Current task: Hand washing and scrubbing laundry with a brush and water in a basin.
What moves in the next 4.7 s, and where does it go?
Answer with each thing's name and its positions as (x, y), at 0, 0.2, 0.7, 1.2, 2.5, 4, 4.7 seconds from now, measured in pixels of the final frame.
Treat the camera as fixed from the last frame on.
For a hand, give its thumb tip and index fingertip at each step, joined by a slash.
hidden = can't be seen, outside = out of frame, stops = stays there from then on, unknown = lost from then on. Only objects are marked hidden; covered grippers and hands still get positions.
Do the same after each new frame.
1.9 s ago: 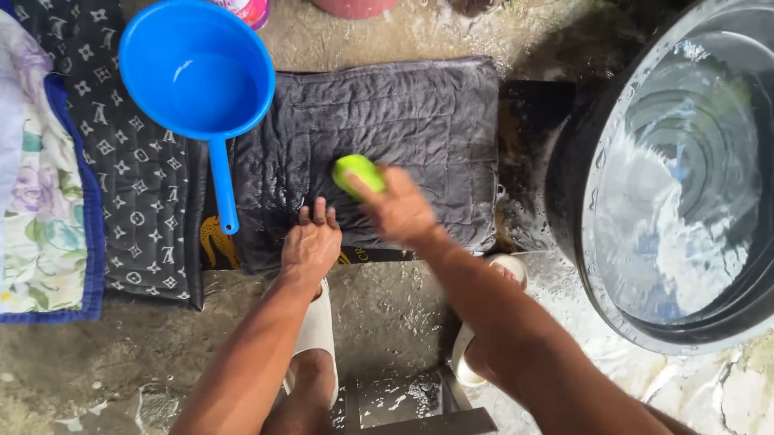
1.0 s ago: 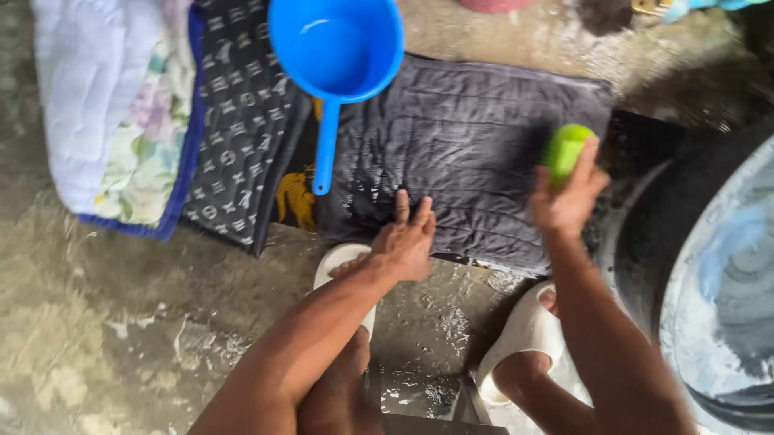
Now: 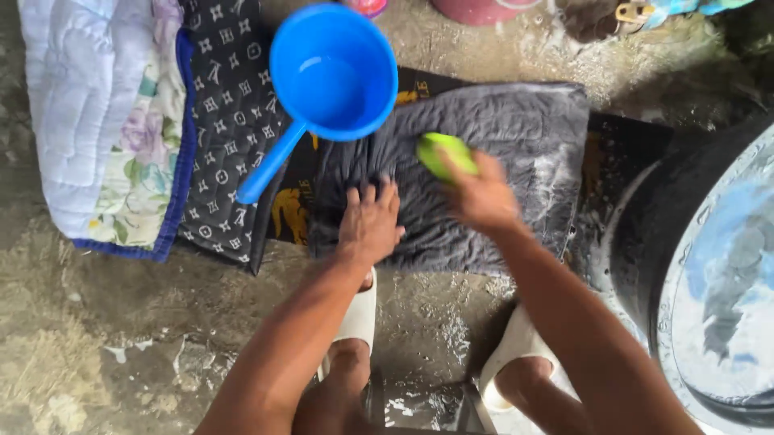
green scrub brush: (447, 158) (567, 171) (546, 141) (465, 196) (509, 197) (399, 187) (383, 186)
blue plastic water dipper: (333, 73) (333, 73) (333, 73) (333, 73) (333, 73) (333, 112) (368, 71)
dark gray quilted cloth: (457, 181) (457, 192) (452, 194) (459, 217) stops
left hand: (401, 232)/(391, 190) (413, 233)/(395, 199) (411, 229)/(408, 169) (417, 229)/(406, 195) (427, 221)/(433, 177) (351, 148)/(366, 166) (394, 248)/(369, 187)
right hand: (452, 184)/(450, 144) (536, 189)/(557, 153) (531, 163)/(551, 121) (458, 219)/(474, 178) (515, 215)/(539, 183) (405, 207)/(429, 165) (385, 212)/(395, 167)

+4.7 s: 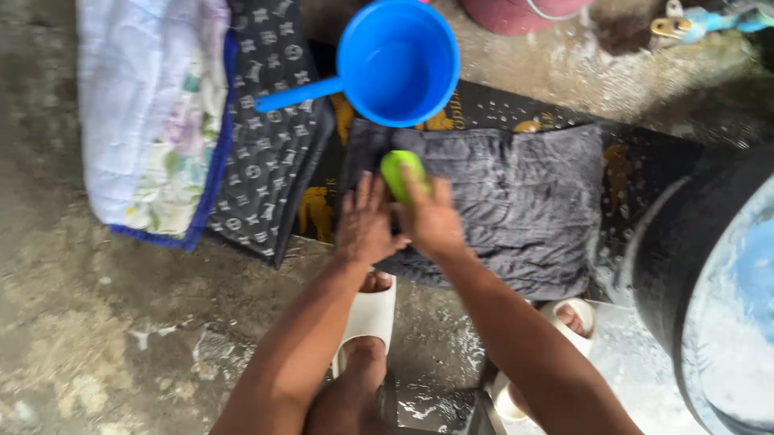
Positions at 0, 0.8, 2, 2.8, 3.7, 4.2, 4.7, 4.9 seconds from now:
green scrub brush: (404, 176) (523, 213) (487, 186) (443, 207) (312, 168) (244, 166) stops
blue plastic water dipper: (398, 63) (398, 63) (398, 63) (398, 63) (398, 63) (399, 30) (601, 151) outside
dark gray quilted cloth: (478, 208) (468, 205) (474, 182) (483, 184) (467, 185) (467, 185) (480, 213) (558, 312)
left hand: (409, 240)/(389, 177) (408, 216)/(389, 148) (412, 233)/(412, 176) (398, 242)/(416, 171) (339, 165)/(317, 151) (328, 169)/(306, 144) (457, 195)/(439, 170) (661, 280)/(619, 207)
right hand: (403, 203)/(418, 158) (533, 227)/(524, 210) (480, 215)/(495, 182) (441, 236)/(455, 203) (361, 184)/(375, 139) (342, 89)/(339, 97) (536, 258)/(533, 254) (767, 385)/outside

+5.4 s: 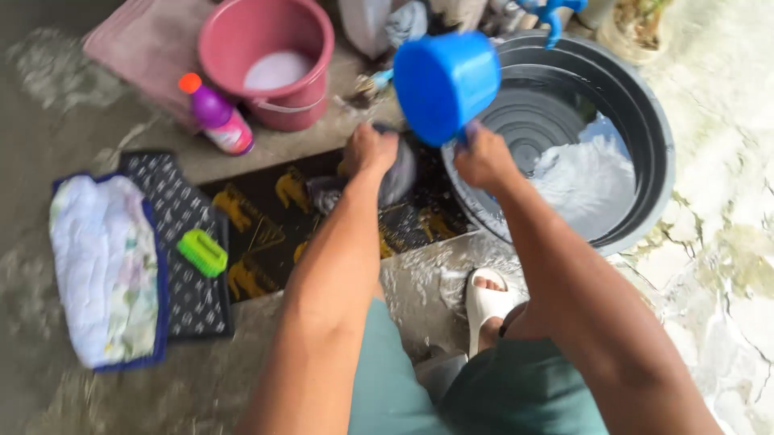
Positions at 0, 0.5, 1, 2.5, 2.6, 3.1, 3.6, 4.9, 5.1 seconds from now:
blue plastic water dipper: (445, 87) (504, 140) (507, 190) (336, 65) (337, 66) (359, 50) (361, 71) (382, 64) (377, 63)
dark gray quilted cloth: (389, 175) (361, 204) (362, 206) (346, 194) (348, 196) (311, 140) (331, 183) (328, 137) (321, 124)
left hand: (391, 137)/(373, 130) (447, 181)/(438, 178) (447, 182)/(441, 180) (313, 133)/(300, 141) (312, 132)/(301, 139) (265, 67)/(263, 69) (311, 129)/(296, 119) (300, 78)/(262, 44) (287, 64)/(241, 27)
right hand: (461, 143)/(462, 134) (497, 183)/(509, 179) (509, 211)/(511, 224) (378, 119)/(373, 133) (381, 117)/(374, 132) (393, 104)/(380, 113) (394, 118)/(388, 130) (403, 108)/(402, 107) (399, 106)/(402, 109)

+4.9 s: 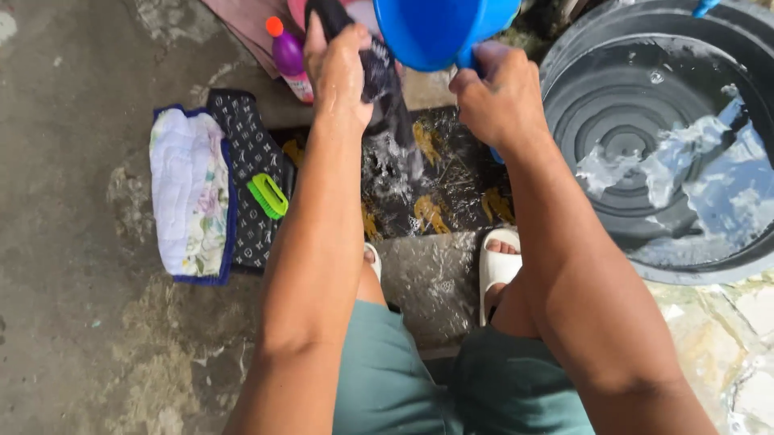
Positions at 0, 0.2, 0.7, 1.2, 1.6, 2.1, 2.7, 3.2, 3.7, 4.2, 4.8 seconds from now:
blue plastic water dipper: (443, 21) (440, 19) (416, 39) (421, 48) (568, 60) (583, 153) (605, 241) stops
dark gray quilted cloth: (385, 103) (378, 88) (393, 160) (389, 106) (409, 138) (444, 136) (443, 134) (405, 133) (379, 130) (372, 122) (409, 132)
left hand: (361, 36)/outside (346, 19)/outside (388, 94)/(372, 78) (381, 37)/(382, 40) (427, 94)/(412, 83) (469, 89)/(444, 87) (462, 117)/(455, 69) (396, 107)/(397, 79) (351, 110)/(350, 78) (345, 95)/(346, 74) (417, 165)/(347, 57)
right hand: (466, 76)/(466, 76) (462, 74)/(465, 77) (453, 90)/(459, 93) (457, 67)/(458, 48) (561, 104)/(555, 116) (523, 159)/(549, 126) (468, 80)/(470, 43) (429, 96)/(399, 98) (394, 139)/(387, 96) (399, 121)/(387, 67) (383, 113)/(391, 55)

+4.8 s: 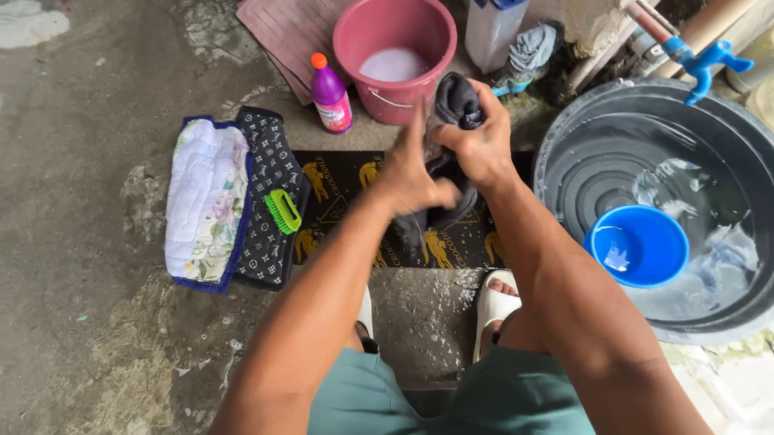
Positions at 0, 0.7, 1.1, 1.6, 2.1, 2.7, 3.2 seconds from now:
dark gray quilted cloth: (450, 151) (450, 167) (457, 112) (488, 96) (482, 106) (473, 107) (472, 113)
left hand: (452, 180)/(414, 80) (472, 163)/(460, 134) (481, 124)/(469, 121) (479, 207)/(452, 112) (477, 179)/(457, 144) (486, 124)/(465, 117) (477, 209)/(440, 103)
right hand: (431, 131)/(447, 85) (433, 142)/(465, 82) (417, 184)/(429, 146) (449, 134)/(456, 111) (450, 123)/(460, 85) (427, 181)/(441, 146) (448, 138)/(461, 108)

